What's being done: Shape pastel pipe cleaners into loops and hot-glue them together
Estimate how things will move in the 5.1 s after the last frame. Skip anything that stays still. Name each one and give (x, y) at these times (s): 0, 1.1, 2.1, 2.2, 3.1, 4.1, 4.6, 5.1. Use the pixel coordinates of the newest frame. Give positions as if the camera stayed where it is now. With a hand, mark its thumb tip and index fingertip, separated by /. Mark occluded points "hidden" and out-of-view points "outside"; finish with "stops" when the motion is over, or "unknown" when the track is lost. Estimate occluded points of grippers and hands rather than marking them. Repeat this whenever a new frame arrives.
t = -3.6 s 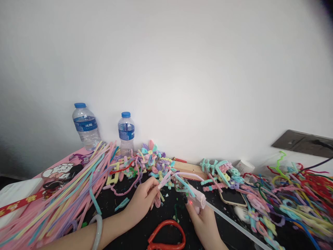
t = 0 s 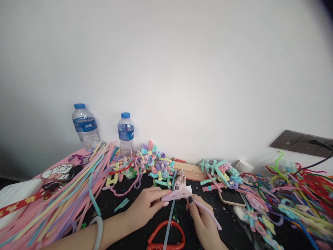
left hand: (167, 201)/(174, 192) (164, 199)/(172, 193) (165, 199)/(173, 198) (165, 199)/(172, 197) (165, 199)/(173, 199) stops

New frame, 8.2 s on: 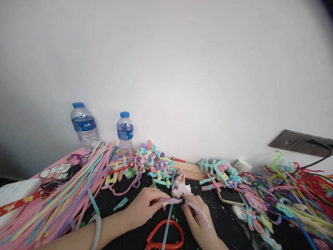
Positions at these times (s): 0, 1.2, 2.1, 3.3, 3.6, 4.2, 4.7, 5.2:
left hand: (167, 201)/(172, 202) (166, 198)/(170, 198) (165, 196)/(168, 195) (167, 205)/(174, 199) (167, 206)/(175, 200) (168, 209)/(179, 204) stops

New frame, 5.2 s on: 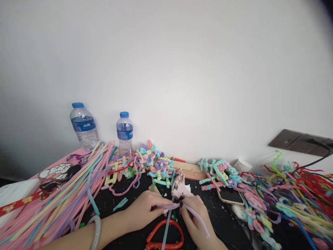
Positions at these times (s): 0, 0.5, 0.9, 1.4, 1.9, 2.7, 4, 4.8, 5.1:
left hand: (168, 209)/(178, 205) (169, 210)/(177, 205) (168, 210)/(176, 208) (168, 210)/(175, 209) (169, 210)/(176, 208) (167, 209)/(175, 209) (167, 204)/(172, 200) (169, 203)/(169, 208) (170, 205)/(170, 210)

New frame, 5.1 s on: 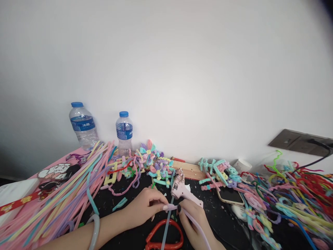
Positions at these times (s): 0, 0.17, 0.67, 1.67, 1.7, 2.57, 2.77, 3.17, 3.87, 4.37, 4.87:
pink hot glue gun: (182, 190) (182, 190) (182, 190) (182, 190) (182, 190) (181, 190) (182, 190) (185, 194) (185, 199) (184, 199) (182, 200)
looped lilac pipe cleaner: (174, 208) (174, 209) (174, 204) (167, 206) (167, 206) (158, 196) (159, 196) (160, 196) (161, 198) (161, 199) (167, 204)
left hand: (170, 205)/(170, 210) (171, 208)/(170, 213) (168, 211)/(168, 197) (170, 200)/(169, 206) (170, 201)/(169, 207) (163, 183)/(164, 191) (163, 182)/(163, 193) (163, 184)/(161, 199) (165, 187)/(160, 203) (165, 188)/(160, 204) (169, 195)/(164, 211)
right hand: (182, 207)/(180, 218) (182, 207)/(181, 219) (182, 205)/(179, 215) (175, 219)/(171, 226) (175, 219)/(171, 226) (189, 202)/(187, 187) (188, 202)/(186, 187) (184, 202)/(180, 195) (181, 203)/(177, 203) (182, 205)/(177, 205) (181, 206)/(176, 205)

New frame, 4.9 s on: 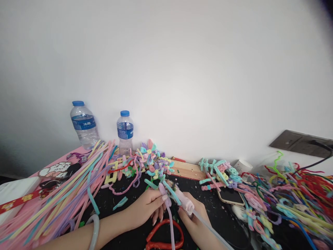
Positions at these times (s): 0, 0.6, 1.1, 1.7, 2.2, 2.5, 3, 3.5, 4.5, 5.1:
pink hot glue gun: (183, 200) (183, 200) (183, 200) (188, 199) (188, 196) (193, 193) (190, 197) (191, 196) stops
looped lilac pipe cleaner: (168, 203) (167, 203) (164, 199) (163, 200) (162, 198) (162, 192) (160, 197) stops
left hand: (169, 194)/(164, 210) (169, 193)/(166, 208) (165, 188)/(163, 201) (166, 190)/(163, 204) (164, 188)/(162, 203) (161, 183)/(161, 195) (163, 185)/(159, 197) (165, 189)/(160, 201) (164, 187)/(159, 198) (165, 188)/(158, 199)
right hand: (181, 206)/(177, 204) (182, 207)/(177, 204) (182, 207)/(177, 206) (182, 203)/(179, 207) (183, 202)/(180, 206) (187, 199)/(183, 195) (183, 201)/(178, 198) (182, 200)/(177, 193) (183, 200)/(179, 205) (184, 201)/(180, 203)

